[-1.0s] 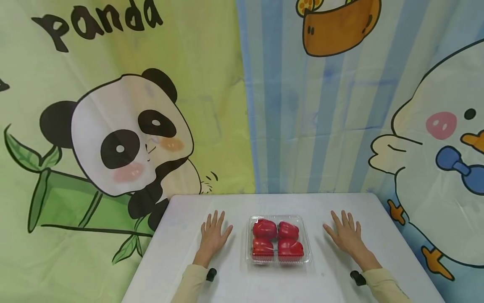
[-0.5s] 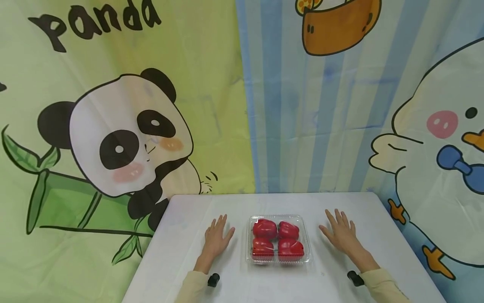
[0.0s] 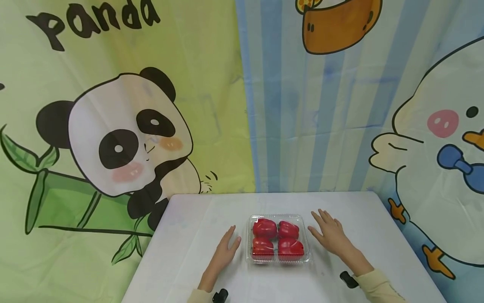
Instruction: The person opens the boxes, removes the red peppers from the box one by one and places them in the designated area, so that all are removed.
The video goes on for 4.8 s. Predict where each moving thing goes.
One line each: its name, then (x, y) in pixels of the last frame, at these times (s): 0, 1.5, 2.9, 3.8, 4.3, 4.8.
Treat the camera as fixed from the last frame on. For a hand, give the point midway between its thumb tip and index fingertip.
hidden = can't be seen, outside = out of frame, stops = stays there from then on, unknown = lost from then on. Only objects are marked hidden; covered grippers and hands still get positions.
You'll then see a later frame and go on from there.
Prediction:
left hand: (235, 233) (244, 247) (244, 252) stops
right hand: (310, 223) (246, 267) stops

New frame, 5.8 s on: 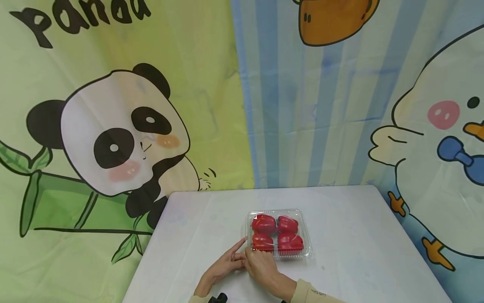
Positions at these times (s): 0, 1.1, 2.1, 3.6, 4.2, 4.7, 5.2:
left hand: (244, 252) (245, 252) (244, 252) (246, 238) (248, 224) (248, 219) (248, 219)
right hand: (245, 262) (245, 262) (246, 262) (261, 249) (299, 228) (307, 206) (303, 184)

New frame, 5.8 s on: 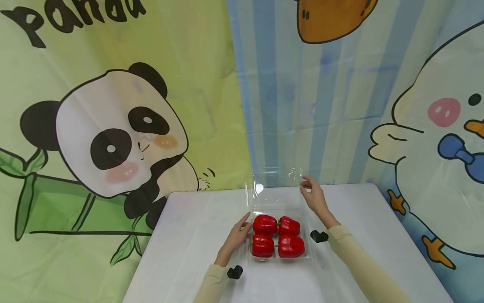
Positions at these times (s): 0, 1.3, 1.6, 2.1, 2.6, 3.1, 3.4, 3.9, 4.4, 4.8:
right hand: (301, 182) (302, 201) (302, 203) (301, 205) (303, 206) (306, 212) (307, 215) (304, 218) (298, 221) (294, 226)

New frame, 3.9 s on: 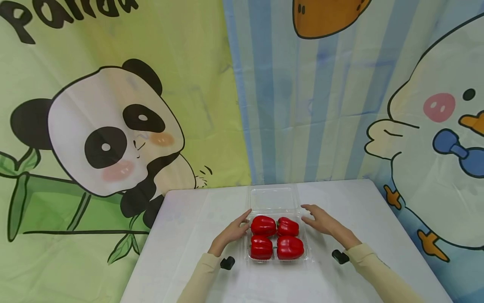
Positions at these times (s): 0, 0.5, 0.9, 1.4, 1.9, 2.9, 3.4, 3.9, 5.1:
right hand: (301, 214) (295, 218) (291, 222) (287, 228) (286, 232) (285, 232) (286, 232) (285, 230) (286, 227)

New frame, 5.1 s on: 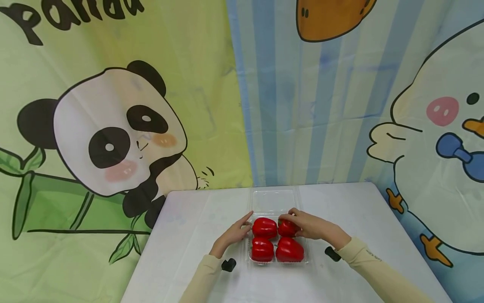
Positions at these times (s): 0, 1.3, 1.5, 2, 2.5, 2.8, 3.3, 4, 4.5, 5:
red bell pepper: (289, 226) (292, 217) (293, 215) (295, 210) (301, 206) (304, 203) (307, 199) (313, 200) (316, 201) (318, 203)
right hand: (287, 230) (291, 221) (292, 218) (295, 213) (300, 209) (303, 206) (307, 202) (312, 201) (314, 202) (317, 203)

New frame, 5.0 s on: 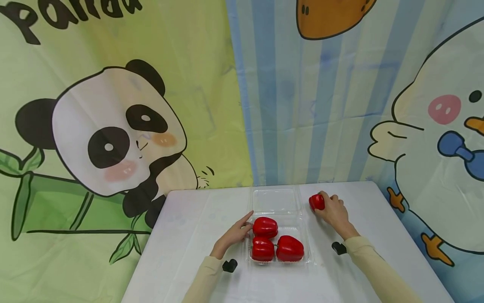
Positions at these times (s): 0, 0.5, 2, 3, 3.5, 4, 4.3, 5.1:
right hand: (318, 203) (317, 203) (319, 202) (318, 204) (317, 208) (312, 213) (309, 215) (302, 224)

